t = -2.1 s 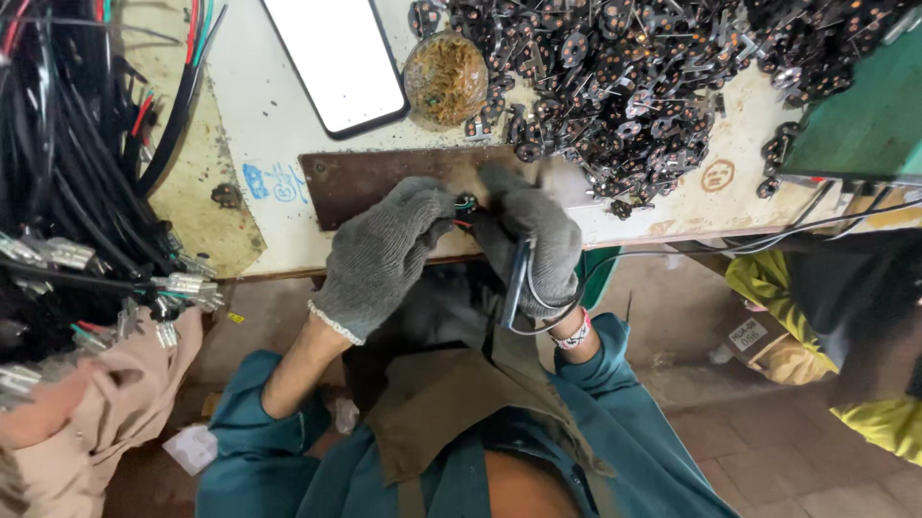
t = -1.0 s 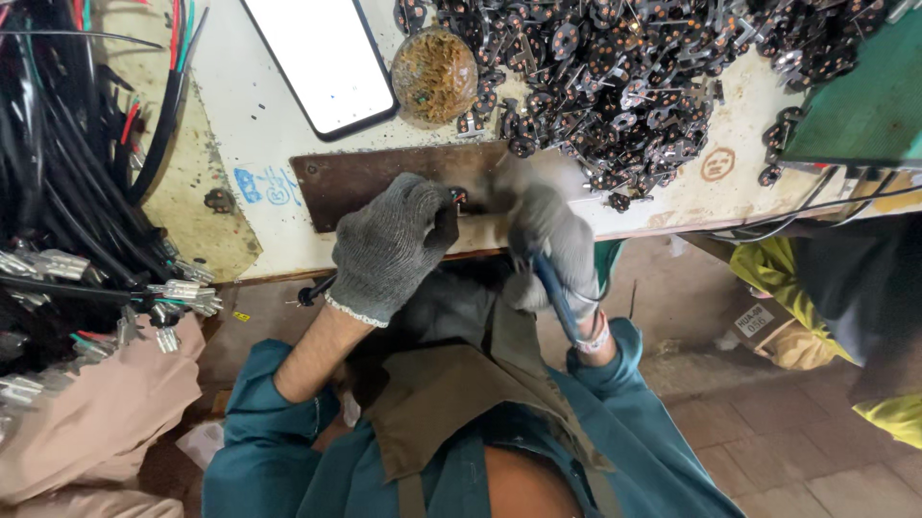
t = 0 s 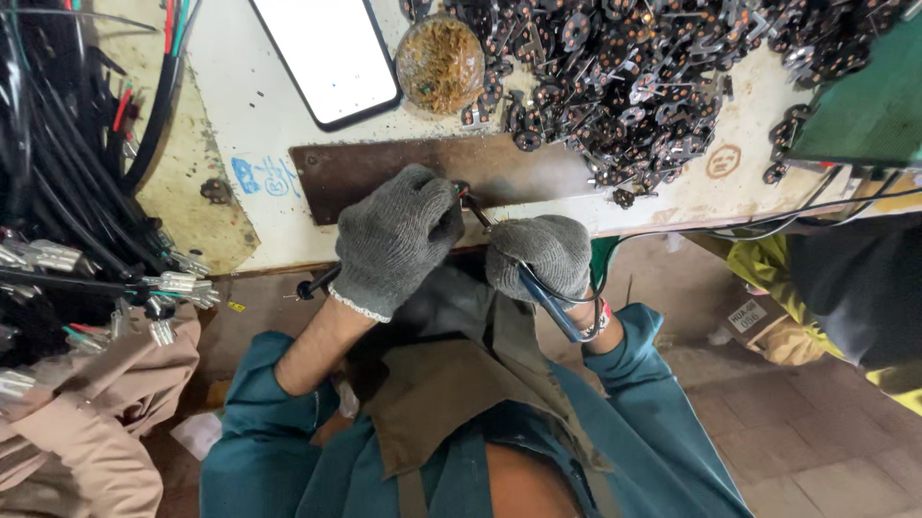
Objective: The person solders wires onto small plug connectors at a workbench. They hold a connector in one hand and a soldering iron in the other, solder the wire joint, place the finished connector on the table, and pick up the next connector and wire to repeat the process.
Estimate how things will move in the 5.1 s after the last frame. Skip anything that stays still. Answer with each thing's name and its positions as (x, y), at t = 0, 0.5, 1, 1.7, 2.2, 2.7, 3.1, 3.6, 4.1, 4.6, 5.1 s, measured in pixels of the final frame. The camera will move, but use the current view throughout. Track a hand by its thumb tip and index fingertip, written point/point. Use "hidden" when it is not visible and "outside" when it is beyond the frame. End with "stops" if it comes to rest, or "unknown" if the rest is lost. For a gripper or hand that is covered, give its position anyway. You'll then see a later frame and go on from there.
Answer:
blue-handled soldering iron: (524, 273) (517, 281) (528, 267) (547, 245) (511, 254) (542, 226) (496, 211) (476, 260) (512, 246) (476, 269) (566, 285)
black cable with red and green wires: (323, 281) (324, 280) (323, 280) (295, 283) (296, 282) (272, 289) (272, 288) (269, 287) (268, 288) (270, 287) (282, 280)
small round black connector: (461, 190) (458, 193) (461, 195) (428, 195) (438, 191) (392, 180) (393, 174) (396, 178) (393, 173) (394, 176) (425, 192)
small round black connector: hidden hidden hidden (492, 163) (492, 163) (473, 164) (458, 164) hidden hidden hidden (474, 169)
left hand: (455, 208)/(447, 200) (455, 215)/(448, 204) (455, 214)/(447, 205) (422, 208)/(412, 205) (425, 203)/(414, 197) (386, 191)/(377, 188) (385, 186)/(376, 184) (385, 187)/(381, 188) (386, 189)/(378, 184) (385, 183)/(379, 187) (425, 200)/(411, 201)
right hand: (495, 255)/(501, 240) (487, 268)/(488, 253) (487, 252)/(496, 243) (522, 192)/(538, 216) (447, 220)/(465, 215) (492, 208)/(524, 186) (465, 194)/(489, 171) (476, 221)/(460, 204) (490, 212)/(481, 197) (479, 243)/(467, 215) (506, 236)/(514, 223)

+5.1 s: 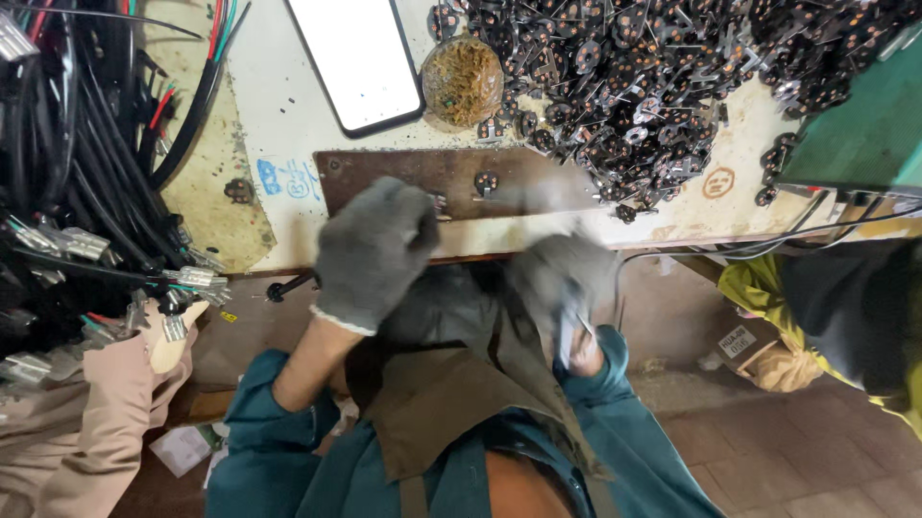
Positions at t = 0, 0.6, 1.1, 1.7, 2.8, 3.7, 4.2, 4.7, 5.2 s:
blue-handled soldering iron: (571, 295) (506, 248) (567, 253) (565, 240) (546, 249) (546, 262) (564, 265) (523, 253) (514, 247)
black cable with red and green wires: hidden hidden hidden hidden (464, 240) (467, 253) (484, 248) (448, 125) (311, 289)
small round black connector: (436, 203) (457, 210) hidden hidden hidden hidden hidden hidden hidden
small round black connector: (486, 183) (486, 183) (486, 183) (486, 183) (486, 183) (486, 183) (486, 183) (485, 189) (467, 191)
left hand: (436, 211)/(423, 210) (424, 238)/(412, 212) (494, 257)/(501, 213) (36, 234)/outside (452, 253)/(447, 242) (456, 267)/(455, 252) (477, 255)/(476, 251) (451, 130)/(433, 123) (445, 212)/(433, 200)
right hand: (514, 247)/(521, 235) (474, 221)/(501, 210) (529, 206)/(550, 210) (537, 197)/(542, 192) (476, 244)/(490, 223) (477, 263)/(482, 245) (496, 246)/(515, 242) (471, 214)/(513, 214) (469, 224)/(510, 209)

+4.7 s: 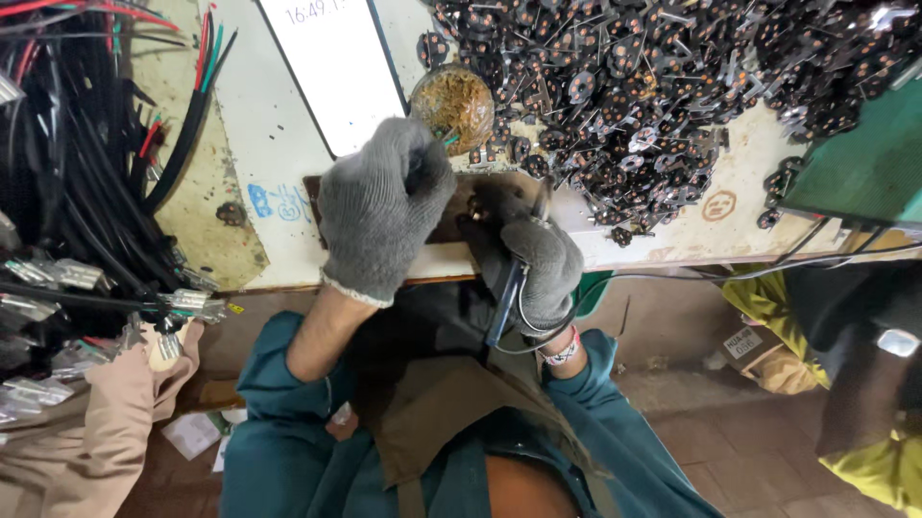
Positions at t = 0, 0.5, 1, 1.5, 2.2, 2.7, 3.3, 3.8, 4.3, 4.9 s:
blue-handled soldering iron: (517, 270) (509, 265) (535, 290) (522, 295) (527, 288) (523, 291) (514, 296) (592, 280) (589, 314) (509, 258)
black cable with red and green wires: (441, 145) (303, 306) (316, 295) (317, 297) (319, 294) (320, 296) (321, 296) (320, 297) (310, 294) (309, 291)
small round black connector: (478, 209) (460, 209) (464, 210) (462, 206) (464, 207) (463, 206) (464, 208) (463, 209) (458, 216) (462, 209)
left hand: (443, 150)/(425, 144) (438, 229)/(427, 216) (453, 231)/(445, 212) (458, 228)/(446, 217) (462, 222)/(454, 211) (463, 234)/(453, 213) (461, 232)/(453, 214) (459, 235)/(452, 216) (453, 233)/(453, 218) (453, 242)/(443, 223)
right hand: (466, 229)/(508, 232) (464, 239)/(504, 227) (499, 274)/(516, 258) (497, 273)/(503, 262) (500, 265)/(504, 250) (493, 267)/(499, 257) (483, 271)/(491, 258) (552, 249)/(552, 245) (530, 264)/(540, 248) (477, 232)/(508, 222)

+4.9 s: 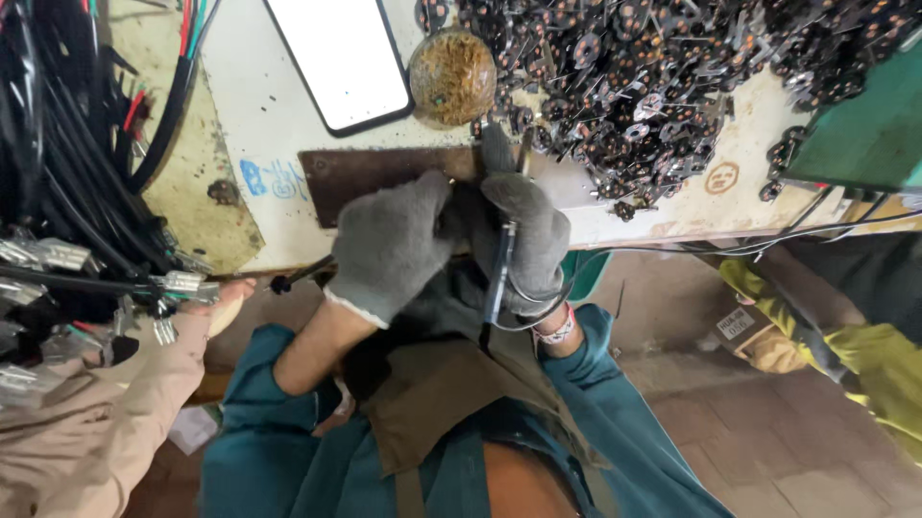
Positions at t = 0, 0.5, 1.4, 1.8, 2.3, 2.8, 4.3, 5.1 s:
blue-handled soldering iron: (509, 237) (531, 252) (551, 256) (556, 248) (556, 258) (552, 251) (517, 247) (540, 273)
black cable with red and green wires: (305, 273) (432, 222) (450, 223) (468, 230) (458, 225) (392, 122) (454, 207) (312, 276)
small round black connector: (461, 184) (465, 177) (449, 181) (456, 189) (456, 178) (371, 49) (460, 194) (460, 194)
left hand: (451, 221)/(441, 201) (439, 226)/(430, 201) (454, 243)/(453, 229) (466, 241)/(470, 234) (459, 224)/(450, 214) (424, 116)/(403, 117) (453, 222)/(448, 204) (451, 210)/(445, 198)
right hand: (475, 211)/(507, 200) (466, 235)/(464, 223) (493, 250)/(510, 241) (489, 239)/(511, 218) (489, 236)/(500, 228) (500, 218)/(510, 203) (468, 224)/(489, 206) (489, 245)/(500, 210)

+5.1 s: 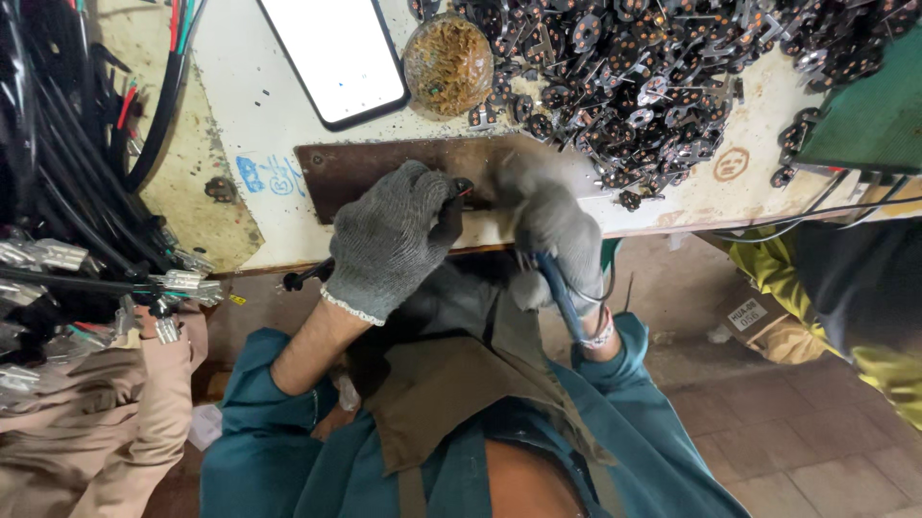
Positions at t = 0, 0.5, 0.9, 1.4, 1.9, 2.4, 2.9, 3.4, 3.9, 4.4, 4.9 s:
blue-handled soldering iron: (545, 266) (522, 277) (522, 276) (526, 270) (514, 273) (618, 312) (559, 240) (506, 258) (618, 297) (513, 240) (572, 242)
small round black connector: (461, 187) (464, 188) (463, 188) (463, 190) (464, 189) (451, 191) (441, 189) (442, 190) (447, 191) (474, 192) hidden
left hand: (452, 203)/(446, 191) (460, 205)/(447, 199) (456, 206)/(451, 196) (454, 207)/(448, 196) (456, 206)/(446, 197) (440, 207)/(439, 197) (433, 204)/(425, 200) (431, 204)/(426, 199) (441, 208)/(432, 204) (453, 232)/(445, 201) (502, 248)/(515, 211)
right hand: (491, 238)/(502, 203) (495, 258)/(499, 243) (498, 253)/(498, 243) (495, 246)/(499, 239) (483, 259)/(493, 249) (559, 254)/(603, 208) (519, 183)/(548, 171) (493, 228)/(488, 203) (565, 224)/(584, 207) (487, 204)/(505, 205) (511, 199)/(543, 198)

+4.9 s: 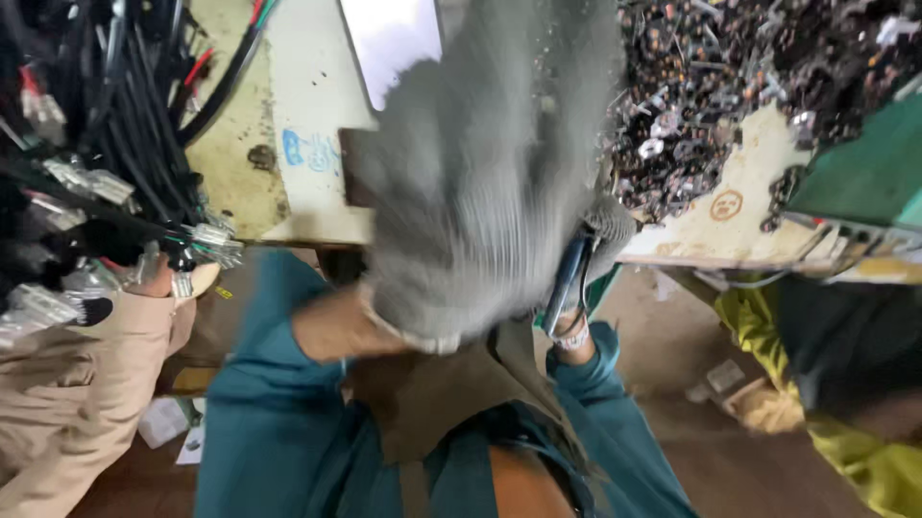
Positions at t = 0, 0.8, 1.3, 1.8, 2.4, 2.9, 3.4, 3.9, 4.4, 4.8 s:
blue-handled soldering iron: (576, 262) (575, 244) (574, 276) (561, 268) (561, 267) (568, 266) (542, 254) (550, 263) (545, 286) (532, 287)
black cable with red and green wires: hidden (144, 220) (467, 256) (483, 246) (485, 244) (490, 245) (451, 139) (452, 218) (342, 262) (345, 263)
small round black connector: (517, 178) (517, 178) (517, 178) (517, 178) (517, 178) (517, 178) (506, 188) (493, 190) stops
left hand: (517, 250)/(534, 217) (53, 238)/(10, 218) (445, 280)/(454, 251) (459, 253)/(460, 242) (462, 249)/(464, 233) (479, 255)/(479, 246) (467, 134)/(455, 133) (470, 211)/(466, 196) (477, 215)/(475, 196) (482, 219)/(473, 202)
right hand: (523, 215)/(554, 217) (546, 217)/(572, 206) (561, 232)/(561, 217) (497, 252)/(514, 232) (490, 250)/(502, 240) (496, 252)/(512, 240) (499, 215)/(530, 208) (505, 251)/(536, 218) (516, 269)/(528, 251) (511, 260)/(518, 250)

